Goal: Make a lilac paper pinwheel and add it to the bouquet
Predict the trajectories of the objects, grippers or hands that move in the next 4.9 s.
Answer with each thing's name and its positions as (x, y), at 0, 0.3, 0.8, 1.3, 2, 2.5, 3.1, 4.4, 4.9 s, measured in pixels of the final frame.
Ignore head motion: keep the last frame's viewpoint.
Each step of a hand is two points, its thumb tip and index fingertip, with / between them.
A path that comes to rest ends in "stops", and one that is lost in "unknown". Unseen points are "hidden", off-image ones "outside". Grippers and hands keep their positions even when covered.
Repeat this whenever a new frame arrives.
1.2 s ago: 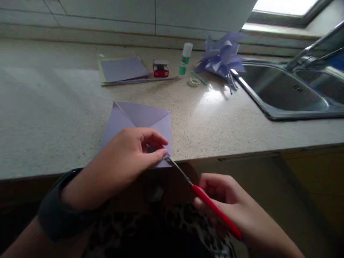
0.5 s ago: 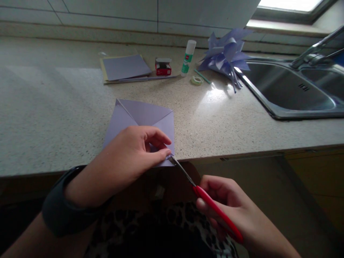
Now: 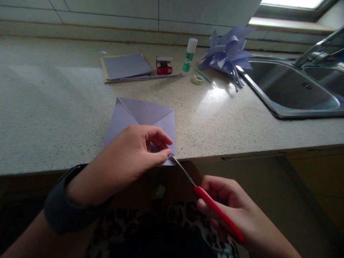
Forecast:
red-handled scissors: (203, 194) (203, 194) (201, 194) (191, 202) (188, 203) stops
right hand: (189, 201)/(206, 207) (190, 204)/(206, 209) (187, 201)/(205, 209) (178, 204)/(194, 217) (176, 200)/(190, 218) (175, 201)/(189, 218) (176, 203)/(187, 219) stops

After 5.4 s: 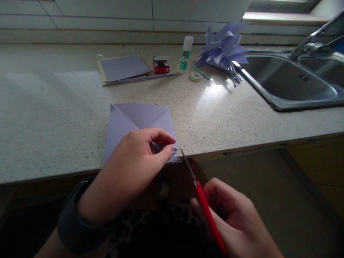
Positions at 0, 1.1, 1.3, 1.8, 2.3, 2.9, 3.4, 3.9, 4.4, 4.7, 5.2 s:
red-handled scissors: (202, 196) (206, 131) (205, 133) (204, 134) (211, 115) (184, 105) (188, 105) (189, 105) (193, 113) (189, 138) (194, 163)
creased lilac paper square with slits: (141, 130) (139, 115) (139, 114) (139, 114) (139, 114) (146, 112) (155, 117) (155, 116) (159, 119) (156, 130) (153, 139)
left hand: (178, 146)/(177, 146) (160, 112)/(160, 112) (160, 113)/(160, 112) (160, 115)/(160, 112) (161, 115)/(163, 112) (169, 128)/(175, 130) (175, 139)/(173, 144) (176, 134)/(180, 133) (162, 156)/(167, 157) (160, 182)/(173, 195) (157, 179)/(161, 186)
right hand: (189, 197)/(203, 211) (196, 134)/(199, 142) (195, 135)/(198, 143) (193, 138)/(192, 144) (208, 115)/(201, 130) (169, 113)/(180, 119) (177, 118)/(183, 117) (177, 115)/(185, 116) (179, 123)/(189, 125) (177, 146)/(186, 149) (179, 171)/(187, 174)

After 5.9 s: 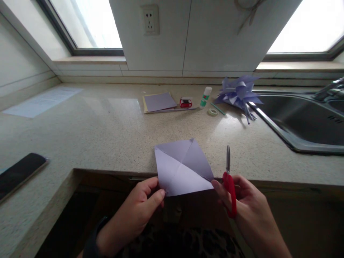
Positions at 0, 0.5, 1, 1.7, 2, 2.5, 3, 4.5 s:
red-handled scissors: (228, 181) (222, 189) (226, 189) (229, 189) (229, 188) (219, 186) (217, 180) (193, 109)
creased lilac paper square with slits: (181, 163) (182, 163) (191, 156) (192, 157) (192, 155) (189, 154) (187, 152) (174, 129)
left hand: (167, 189)/(169, 196) (160, 178)/(157, 187) (159, 170)/(165, 168) (165, 174)/(164, 175) (154, 155)/(150, 158) (162, 159)/(162, 162) (197, 189)/(200, 181) (184, 115)/(183, 118)
right hand: (212, 183)/(219, 186) (203, 192)/(211, 191) (204, 185)/(212, 184) (207, 185)/(215, 187) (208, 184)/(215, 186) (201, 185)/(206, 189) (199, 183)/(203, 183) (184, 115)/(189, 116)

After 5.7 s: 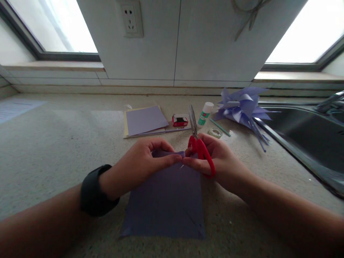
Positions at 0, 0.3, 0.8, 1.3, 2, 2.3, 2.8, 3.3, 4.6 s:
red-handled scissors: (198, 144) (198, 146) (197, 150) (199, 148) (199, 148) (200, 148) (200, 148) (207, 152) (224, 182)
creased lilac paper square with slits: (166, 191) (169, 191) (168, 192) (169, 192) (168, 193) (167, 194) (167, 194) (165, 196) (144, 217)
left hand: (184, 157)/(175, 159) (183, 156)/(179, 162) (183, 163)/(178, 164) (183, 161)/(178, 164) (184, 163)/(179, 163) (183, 165)/(178, 163) (181, 167)/(179, 163) (182, 161)/(178, 163) (178, 185)/(177, 189)
right hand: (182, 160)/(190, 152) (184, 163)/(192, 154) (184, 168)/(192, 157) (183, 163)/(194, 156) (183, 167)/(193, 156) (183, 166)/(195, 157) (182, 164)/(193, 156) (201, 172)/(207, 163) (230, 207)/(232, 187)

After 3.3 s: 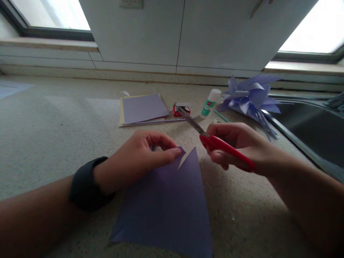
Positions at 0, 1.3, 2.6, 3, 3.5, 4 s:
red-handled scissors: (214, 142) (229, 176) (230, 169) (226, 165) stops
creased lilac paper square with slits: (163, 190) (139, 211) (147, 203) (151, 197) stops
left hand: (184, 151)/(179, 154) (178, 178)/(177, 182) (181, 167)/(176, 173) (180, 158)/(175, 162) stops
right hand: (207, 164)/(212, 154) (236, 203)/(238, 181) (231, 193)/(237, 172) (223, 184)/(235, 167) stops

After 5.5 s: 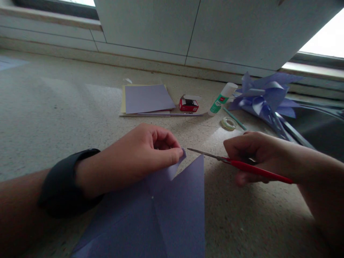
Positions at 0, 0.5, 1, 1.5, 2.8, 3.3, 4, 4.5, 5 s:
red-handled scissors: (240, 165) (240, 167) (240, 168) (240, 169) (245, 168) (244, 169) (242, 169) (241, 163) (229, 153)
left hand: (187, 153)/(180, 160) (188, 156)/(182, 161) (187, 155)/(182, 161) (187, 155)/(183, 160) (191, 158)/(184, 163) (189, 157)/(184, 162) (187, 157)/(184, 161) (188, 154)/(184, 160) (187, 148)/(185, 151)
right hand: (236, 187)/(251, 168) (238, 194)/(249, 173) (238, 195)/(249, 172) (238, 195)/(248, 173) (250, 196)/(254, 171) (240, 196)/(249, 173) (243, 197)/(249, 173) (240, 187)/(249, 169) (219, 167)/(237, 158)

